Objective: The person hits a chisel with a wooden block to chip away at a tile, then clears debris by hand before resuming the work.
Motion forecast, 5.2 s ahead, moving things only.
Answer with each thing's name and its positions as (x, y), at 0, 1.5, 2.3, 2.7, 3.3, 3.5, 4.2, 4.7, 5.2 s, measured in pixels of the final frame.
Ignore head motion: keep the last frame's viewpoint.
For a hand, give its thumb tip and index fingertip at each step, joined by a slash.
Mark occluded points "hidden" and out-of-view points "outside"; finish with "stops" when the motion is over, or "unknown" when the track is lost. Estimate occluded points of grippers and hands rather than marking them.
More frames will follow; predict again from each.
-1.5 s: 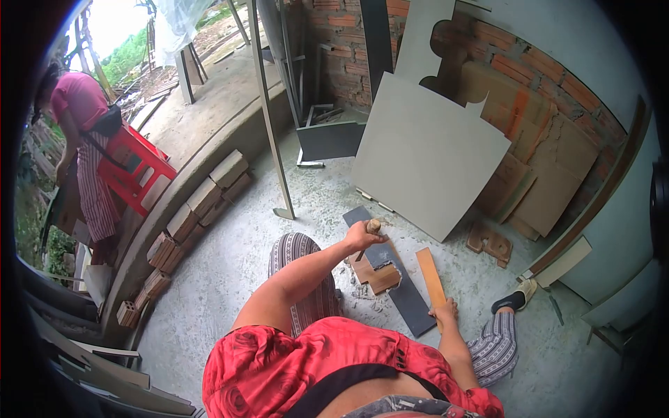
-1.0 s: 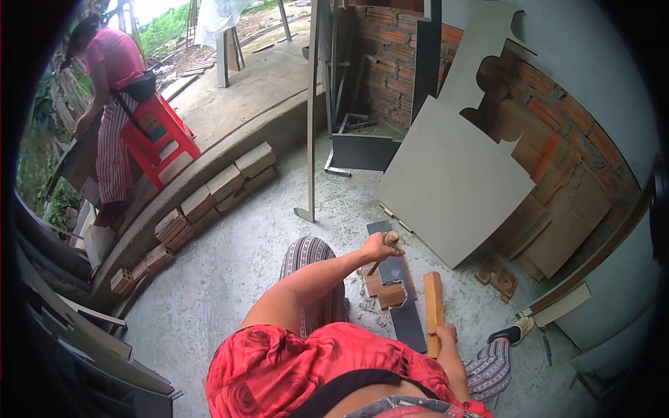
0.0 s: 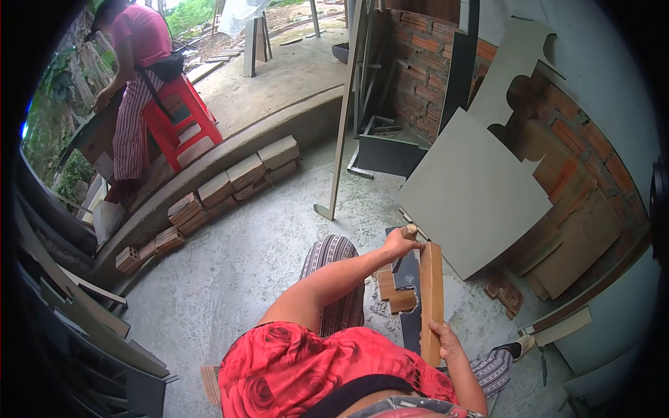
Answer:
long wooden block: (432, 303) (433, 301) (434, 304) (434, 303) (469, 298) (472, 294) (460, 297) (454, 294) (455, 309)
wooden-handled chisel: (405, 243) (412, 247) (416, 251) (419, 251) (418, 268) (418, 271) (411, 274) (413, 272) (415, 267)
left hand: (422, 247)/(416, 240) (427, 249)/(421, 246) (431, 254)/(427, 248) (433, 253)/(430, 249) (433, 275)/(420, 269) (433, 278)/(422, 270) (425, 283)/(418, 275) (424, 281)/(417, 272) (419, 273)/(415, 270)
right hand: (433, 320)/(426, 317) (426, 329)/(434, 305) (428, 324)/(436, 309) (434, 323)/(432, 310) (480, 308)/(462, 301) (477, 308)/(461, 303) (467, 308)/(449, 305) (461, 307)/(443, 304) (453, 324)/(449, 309)

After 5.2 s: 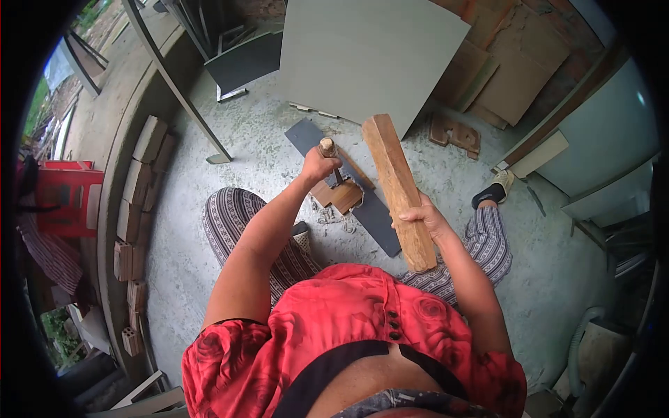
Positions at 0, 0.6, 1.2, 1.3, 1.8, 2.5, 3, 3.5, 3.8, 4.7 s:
long wooden block: (399, 192) (389, 190) (352, 187) (358, 176) (370, 198) (367, 201) (362, 201) (367, 199) (358, 212) (362, 192)
left hand: (339, 163)/(333, 162) (340, 162)/(334, 155) (343, 164)/(338, 154) (342, 166)/(339, 156) (346, 173)/(341, 162) (346, 172)/(340, 163) (345, 172)/(340, 163) (347, 177)/(343, 170) (347, 177)/(344, 162) (341, 180)/(340, 169)
right hand: (405, 215)/(394, 193) (394, 222)/(388, 178) (365, 229)/(361, 182) (364, 226)/(362, 178) (368, 227)/(372, 199) (368, 231)/(371, 202) (368, 236)/(367, 201) (367, 230)/(371, 204) (362, 239)/(363, 215) (363, 222)/(365, 199)

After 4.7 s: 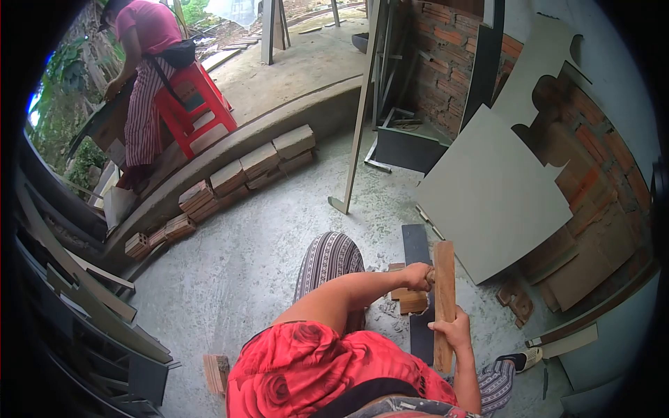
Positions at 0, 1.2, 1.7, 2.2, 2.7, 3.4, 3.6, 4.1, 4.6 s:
long wooden block: (444, 304) (436, 307) (436, 307) (437, 307) (436, 308) (485, 288) (444, 300) (450, 294) (463, 294)
right hand: (433, 324)/(441, 310) (424, 326)/(432, 313) (425, 326)/(432, 312) (425, 326)/(432, 313) (425, 328)/(435, 312) (454, 324)/(465, 305) (434, 323)/(444, 309) (437, 319)/(448, 302) (441, 322)/(457, 302)

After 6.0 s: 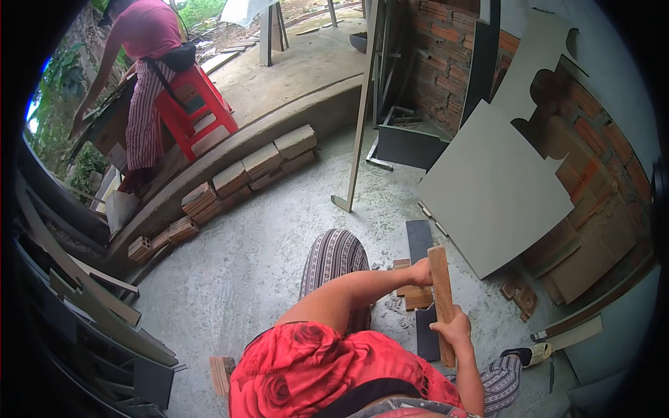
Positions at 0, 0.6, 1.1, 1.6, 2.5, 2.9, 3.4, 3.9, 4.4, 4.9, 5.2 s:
long wooden block: hidden (448, 304) (440, 303) (446, 289) (446, 292) (440, 279) (443, 280) stops
left hand: (440, 280)/(441, 271) (435, 286)/(437, 277) (436, 282)/(438, 276) (436, 285)/(438, 276) (437, 288)/(441, 278) (420, 293)/(424, 277) (395, 177)/(365, 154) (379, 177)/(346, 165) unknown

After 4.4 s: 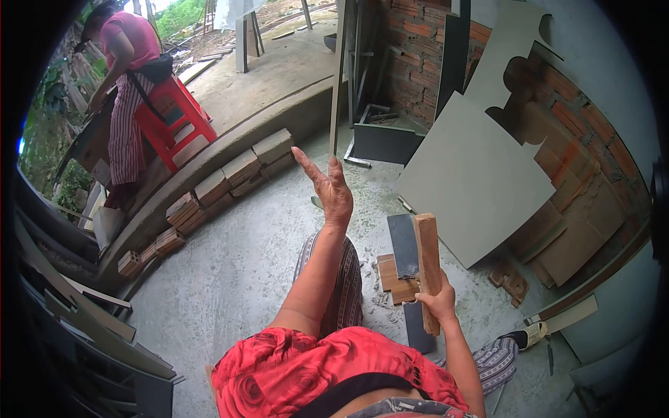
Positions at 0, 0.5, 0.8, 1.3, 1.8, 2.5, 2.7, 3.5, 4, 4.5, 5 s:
right hand: (418, 295)/(434, 268) (419, 298)/(435, 270) (416, 299)/(436, 270) (417, 295)/(434, 265) (417, 295)/(435, 265) (416, 298)/(433, 265) (417, 297)/(432, 265) (416, 304)/(433, 269) (424, 297)/(427, 275) (415, 307)/(417, 280) (422, 302)/(439, 269)

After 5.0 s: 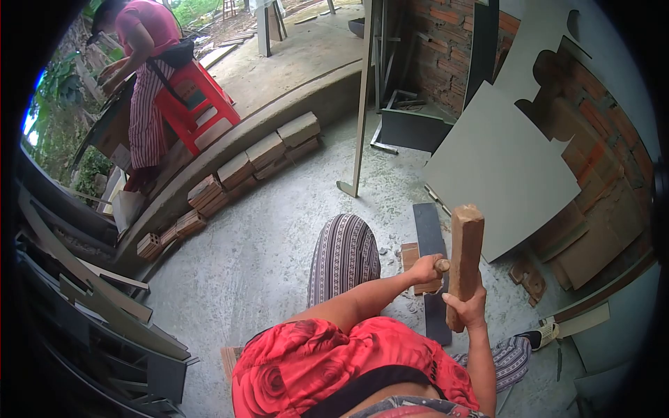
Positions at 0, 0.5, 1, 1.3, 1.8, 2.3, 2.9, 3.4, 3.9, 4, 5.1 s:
long wooden block: (463, 266) (463, 270) (447, 284) (446, 283) (450, 286) (455, 277) (467, 273) (460, 275) (458, 275) (452, 285) (447, 282)
right hand: (447, 295)/(465, 262) (447, 298)/(467, 264) (437, 308)/(453, 274) (435, 309)/(451, 276) (441, 307)/(456, 283) (442, 303)/(458, 277) (448, 301)/(465, 275) (445, 300)/(462, 275) (445, 299)/(463, 276) (443, 305)/(456, 284) (436, 307)/(450, 286)

